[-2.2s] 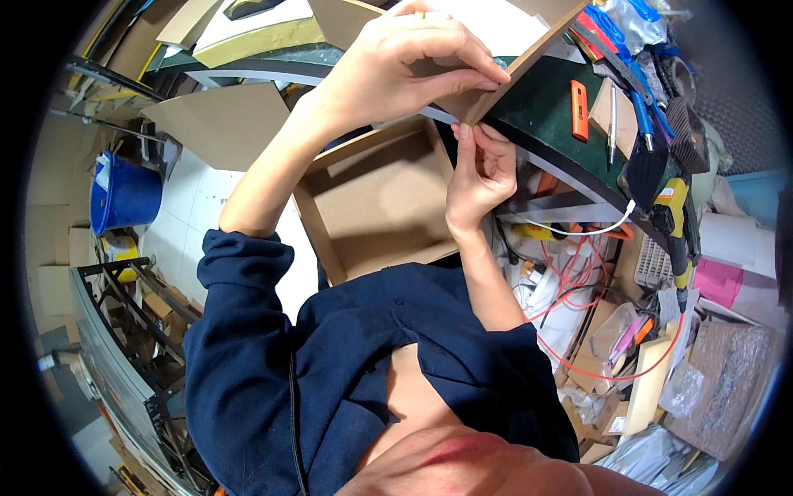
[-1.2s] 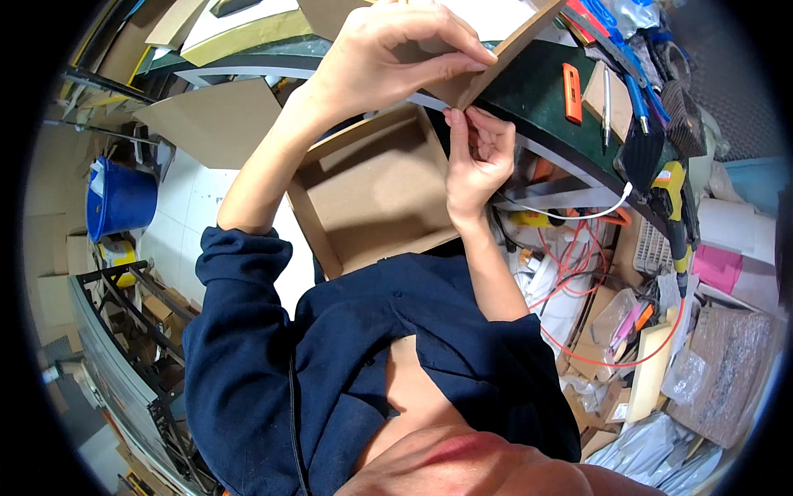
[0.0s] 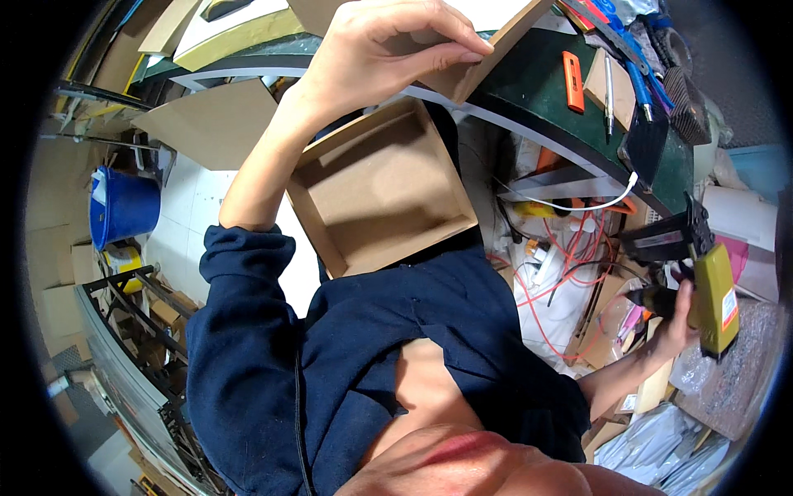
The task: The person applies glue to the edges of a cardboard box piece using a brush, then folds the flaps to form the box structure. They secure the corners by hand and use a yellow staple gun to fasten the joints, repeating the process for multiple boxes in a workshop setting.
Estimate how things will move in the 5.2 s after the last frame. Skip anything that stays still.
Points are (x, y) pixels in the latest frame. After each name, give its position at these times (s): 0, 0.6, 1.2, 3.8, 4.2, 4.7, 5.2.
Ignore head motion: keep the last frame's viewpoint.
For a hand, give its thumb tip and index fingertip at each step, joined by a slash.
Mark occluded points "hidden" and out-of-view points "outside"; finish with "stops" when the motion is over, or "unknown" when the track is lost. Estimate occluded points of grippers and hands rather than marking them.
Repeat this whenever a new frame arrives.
brown open box frame: (440, 19) (448, 17) (454, 22) (436, 40) stops
yellow staple gun: (704, 283) (567, 144) (567, 140) (533, 158) stops
left hand: (468, 55)/(474, 46) (463, 56)/(477, 46) (459, 58)/(475, 46) (446, 106)/(451, 99) (446, 105)/(454, 92) (444, 105)/(452, 101) (446, 106)/(454, 103)
right hand: (681, 282)/(700, 272) (525, 166)/(538, 137) (520, 165)/(534, 137) (500, 174)/(503, 160) stops

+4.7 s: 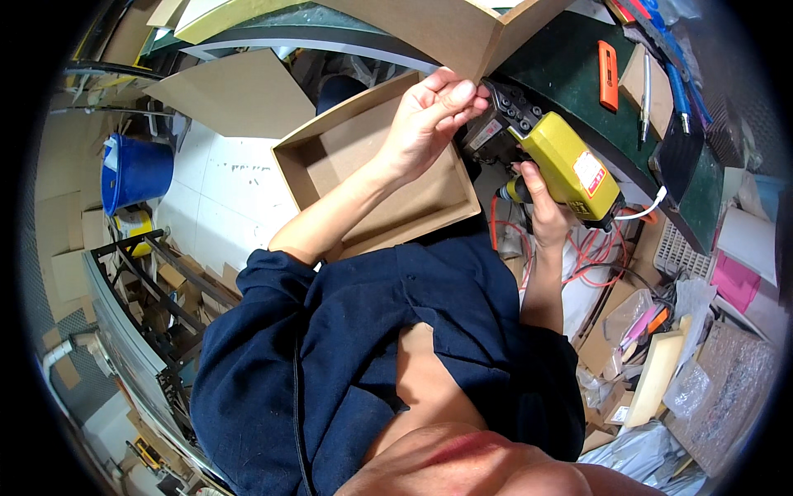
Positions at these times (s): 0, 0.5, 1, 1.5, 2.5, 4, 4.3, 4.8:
yellow staple gun: (556, 156) (557, 157) (556, 157) (558, 157) (557, 155) (573, 152) stops
right hand: (518, 168)/(523, 152) (516, 169)/(523, 150) (515, 169)/(522, 151) (516, 168)/(523, 150) (520, 167)/(527, 146) (530, 162)/(542, 139) stops

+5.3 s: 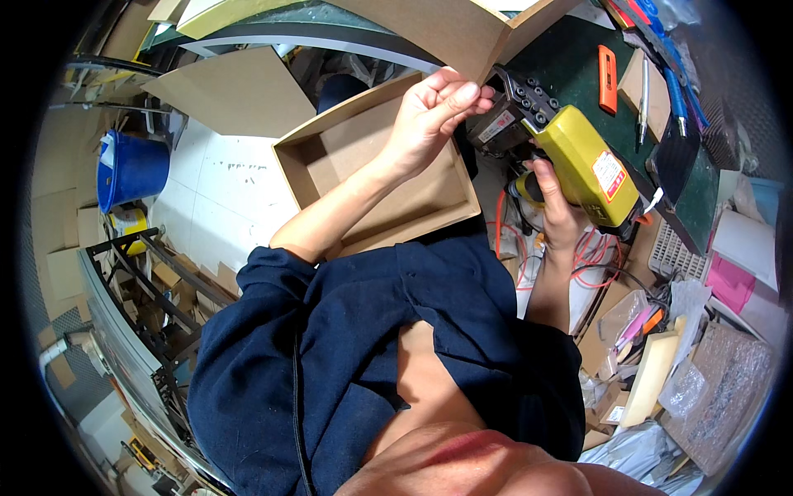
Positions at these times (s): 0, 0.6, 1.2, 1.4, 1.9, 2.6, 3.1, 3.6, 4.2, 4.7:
brown open box frame: (460, 16) (460, 16) (462, 15) (456, 7) outside outside outside outside outside outside
yellow staple gun: (571, 155) (572, 155) (573, 152) (588, 178) (700, 321) (696, 213) stops
right hand: (533, 163)/(550, 136) (534, 163)/(551, 135) (531, 164)/(542, 142) (552, 195)/(566, 169) (693, 314)/(714, 305) (695, 244)/(712, 199) (735, 157)/(741, 103) outside (634, 10)/outside (541, 108)/(558, 70)

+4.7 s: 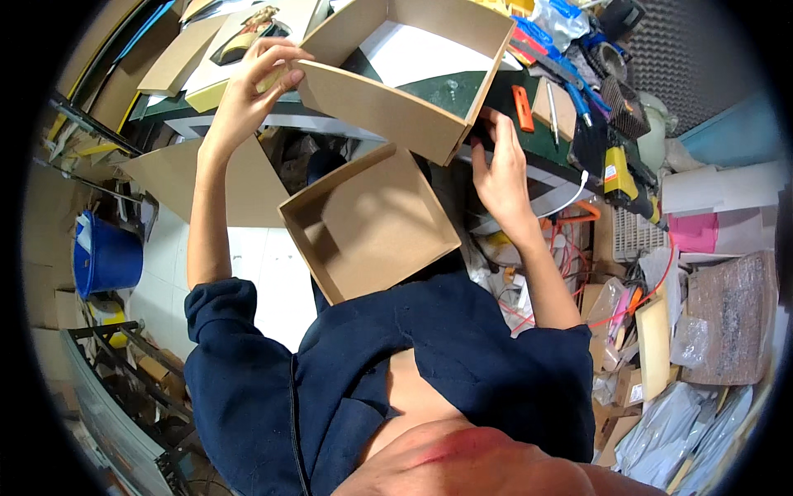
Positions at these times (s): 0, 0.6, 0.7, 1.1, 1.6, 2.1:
left hand: (300, 74)/(306, 56) (454, 130)/(467, 113) (453, 123)/(464, 112) (459, 110)/(468, 101) stops
right hand: (481, 144)/(487, 113) (441, 159)/(469, 131) (443, 154)/(467, 131) (443, 149)/(456, 142) (442, 150)/(451, 148) (444, 152)/(450, 153)

